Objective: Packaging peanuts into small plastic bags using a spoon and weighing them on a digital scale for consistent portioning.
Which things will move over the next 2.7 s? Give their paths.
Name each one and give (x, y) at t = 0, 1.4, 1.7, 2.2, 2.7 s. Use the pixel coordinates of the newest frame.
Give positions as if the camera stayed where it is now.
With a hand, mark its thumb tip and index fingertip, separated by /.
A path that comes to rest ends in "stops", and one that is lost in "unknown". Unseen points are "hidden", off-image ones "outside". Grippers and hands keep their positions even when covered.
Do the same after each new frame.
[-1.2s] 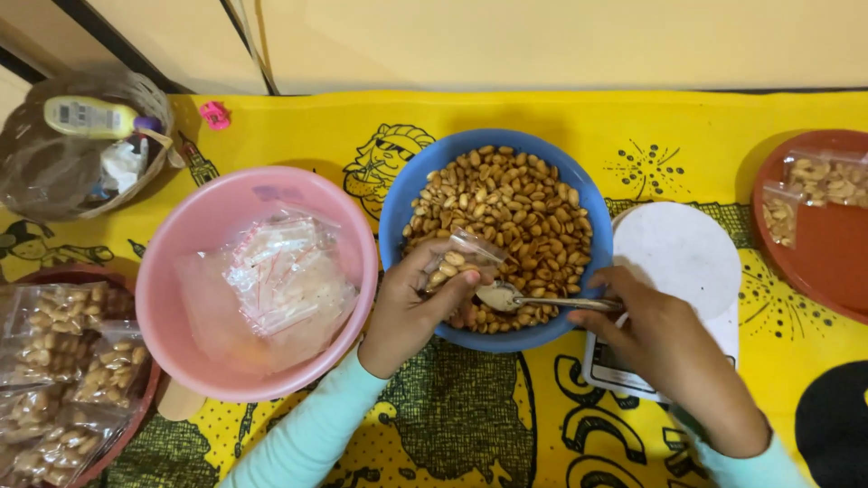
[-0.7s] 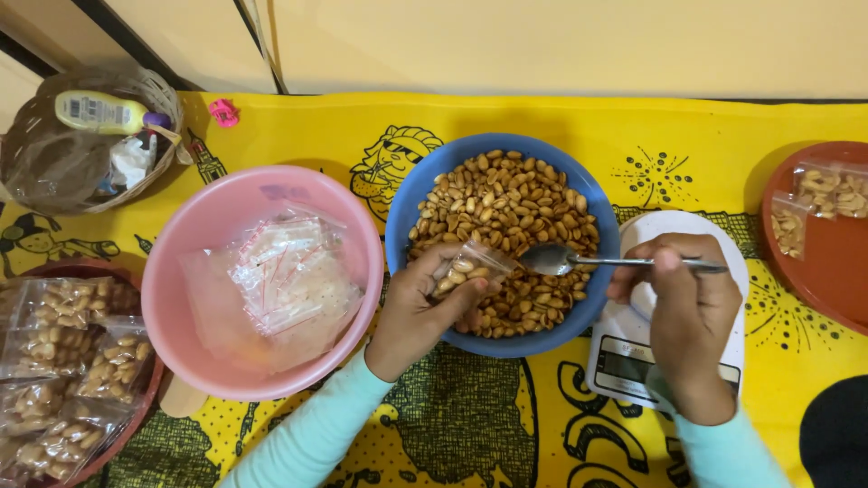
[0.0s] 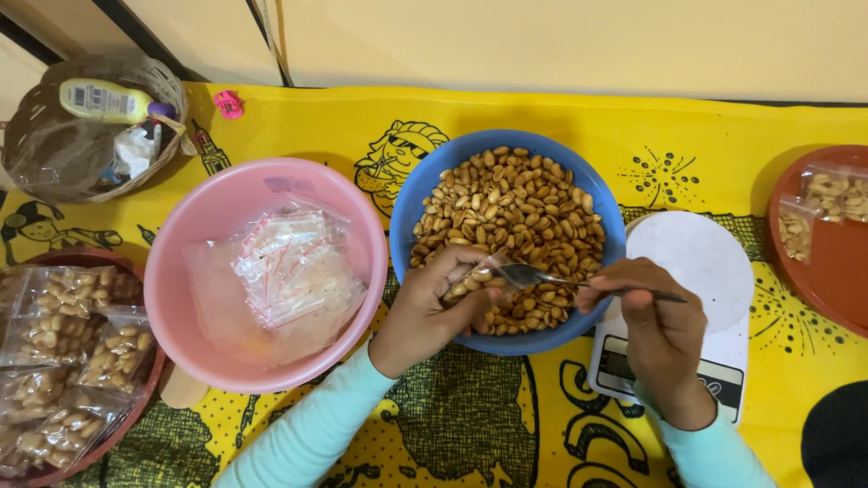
metal spoon: (586, 283) (607, 268) (609, 277) (583, 287) (580, 287)
left hand: (494, 295)/(498, 266) (485, 277)/(493, 263) stops
right hand: (638, 295)/(593, 283) (648, 282)/(625, 267) (662, 292)/(632, 277) (627, 305)/(601, 283) (619, 302)/(596, 282)

